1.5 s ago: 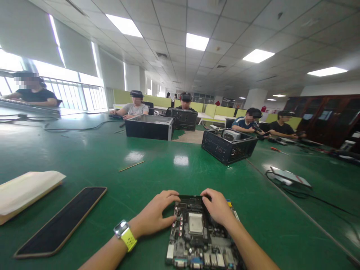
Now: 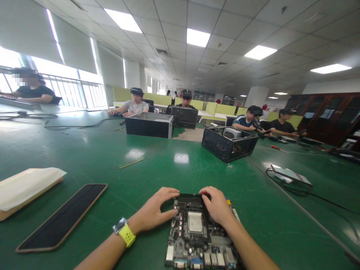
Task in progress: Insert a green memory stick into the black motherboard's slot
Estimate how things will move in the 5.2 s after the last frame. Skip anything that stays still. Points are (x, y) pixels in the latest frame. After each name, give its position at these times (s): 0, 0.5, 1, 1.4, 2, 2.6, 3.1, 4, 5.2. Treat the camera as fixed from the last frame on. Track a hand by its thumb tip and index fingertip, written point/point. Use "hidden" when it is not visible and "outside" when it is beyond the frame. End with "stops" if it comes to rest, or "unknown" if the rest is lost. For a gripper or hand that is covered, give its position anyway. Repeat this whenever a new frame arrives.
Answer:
black motherboard: (203, 229) (203, 229) (203, 229) (203, 229) (203, 229) (203, 229) (203, 229) (203, 229) (242, 197)
green memory stick: (190, 196) (190, 195) (190, 196) (190, 196) (190, 195) (190, 196) (190, 195) (190, 195) (227, 177)
left hand: (177, 212)/(182, 196) (178, 212)/(183, 195) (177, 212)/(182, 195) (177, 212)/(182, 195) (176, 211)/(182, 195) (177, 213)/(183, 196) (177, 211)/(181, 195) (177, 211)/(182, 194) (174, 201)/(177, 193)
right hand: (205, 196)/(199, 196) (205, 196)/(199, 195) (205, 197)/(199, 197) (205, 197)/(199, 195) (205, 198)/(199, 194) (204, 197)/(199, 197) (203, 197)/(199, 196) (201, 197)/(199, 196) (215, 195)/(215, 199)

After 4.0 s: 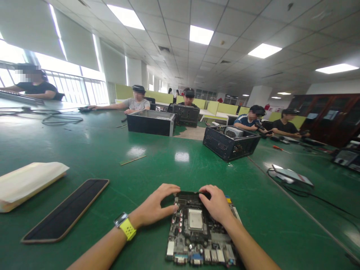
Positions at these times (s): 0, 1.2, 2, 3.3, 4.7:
black motherboard: (203, 227) (243, 195) (204, 223) (203, 226) (208, 220)
green memory stick: (191, 193) (228, 175) (191, 193) stops
left hand: (178, 208)/(182, 191) (174, 198)/(178, 190) (177, 212)/(183, 196) (178, 216)/(182, 195) (172, 197)/(176, 192)
right hand: (202, 195)/(199, 194) (216, 193)/(215, 197) (204, 193)/(202, 189) (205, 192)/(202, 192) (176, 245)/(178, 242)

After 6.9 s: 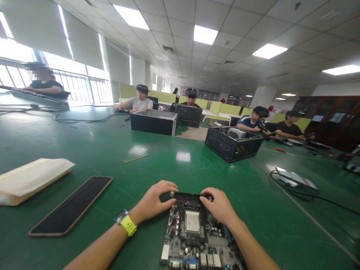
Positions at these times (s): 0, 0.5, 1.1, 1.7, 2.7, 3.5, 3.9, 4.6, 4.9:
black motherboard: (201, 229) (203, 229) (234, 196) (205, 225) (203, 233) stops
left hand: (175, 200)/(180, 193) (173, 194)/(177, 190) (173, 193)/(176, 190) (178, 210)/(180, 206) (178, 211)/(184, 200) (177, 209)/(183, 200) stops
right hand: (202, 198)/(201, 197) (169, 246)/(175, 234) (209, 201)/(208, 201) (205, 193)/(203, 186) (206, 199)/(202, 199) stops

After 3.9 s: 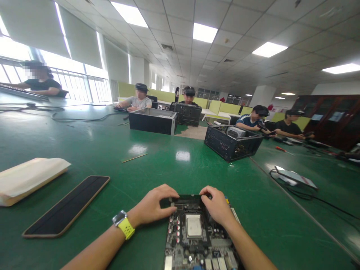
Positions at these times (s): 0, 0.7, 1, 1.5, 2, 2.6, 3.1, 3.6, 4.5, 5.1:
black motherboard: (202, 233) (202, 233) (202, 233) (202, 233) (202, 233) (202, 233) (204, 231) (209, 226) (207, 217) (202, 232)
left hand: (176, 210)/(181, 200) (176, 208)/(181, 199) (176, 208)/(181, 199) (176, 208)/(181, 200) (176, 208)/(181, 200) (175, 209)/(180, 202) (174, 199)/(179, 188) (173, 197)/(177, 187) (179, 209)/(184, 193) (178, 217)/(185, 200)
right hand: (205, 197)/(201, 197) (205, 197)/(201, 197) (205, 197)/(200, 197) (205, 197)/(200, 197) (205, 198)/(200, 197) (205, 199)/(200, 196) (180, 218)/(185, 217) (168, 252)/(171, 249) (208, 190)/(205, 185) (203, 196)/(198, 195)

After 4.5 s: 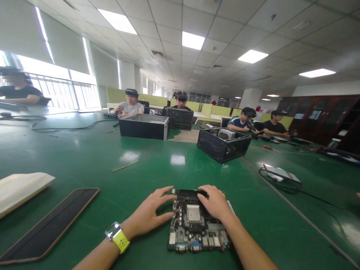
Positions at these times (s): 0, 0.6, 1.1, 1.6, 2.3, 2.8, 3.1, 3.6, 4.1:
black motherboard: (201, 220) (197, 236) (197, 235) (197, 235) (197, 235) (197, 235) (201, 232) (220, 195) (199, 225)
green memory stick: (188, 191) (184, 201) stops
left hand: (173, 215)/(178, 198) (172, 224)/(179, 205) (174, 224)/(179, 202) (174, 224)/(179, 202) (173, 224)/(178, 203) (174, 225)/(177, 204) (170, 208)/(174, 198) (168, 206)/(173, 200) (170, 214)/(175, 206)
right hand: (201, 194)/(199, 188) (197, 199)/(192, 199) (199, 199)/(191, 197) (198, 199)/(192, 198) (198, 200)/(192, 199) (196, 199)/(193, 195) outside/(168, 257) (198, 208)/(198, 209) (187, 210)/(183, 211)

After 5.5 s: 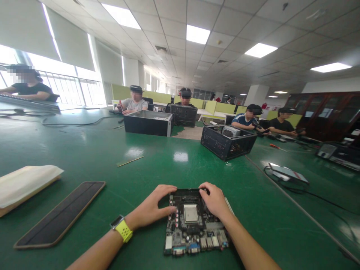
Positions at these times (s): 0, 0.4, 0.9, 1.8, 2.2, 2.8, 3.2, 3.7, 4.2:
black motherboard: (198, 221) (198, 221) (198, 221) (203, 217) (232, 185) (195, 225) (194, 235) stops
green memory stick: (187, 191) (187, 191) (187, 190) (188, 190) (188, 190) (183, 194) (182, 199) stops
left hand: (175, 209)/(179, 190) (175, 208)/(178, 190) (174, 205)/(176, 190) (170, 198)/(172, 185) (170, 198)/(172, 186) (172, 205)/(174, 187) (174, 210)/(175, 198) (175, 210)/(177, 203) (173, 209)/(176, 204)
right hand: (202, 190)/(199, 190) (202, 190)/(199, 190) (201, 190)/(199, 188) (164, 247)/(165, 245) (214, 189)/(214, 192) (199, 192)/(195, 187) (196, 196)/(192, 198) (195, 196)/(189, 196) (198, 200)/(190, 197)

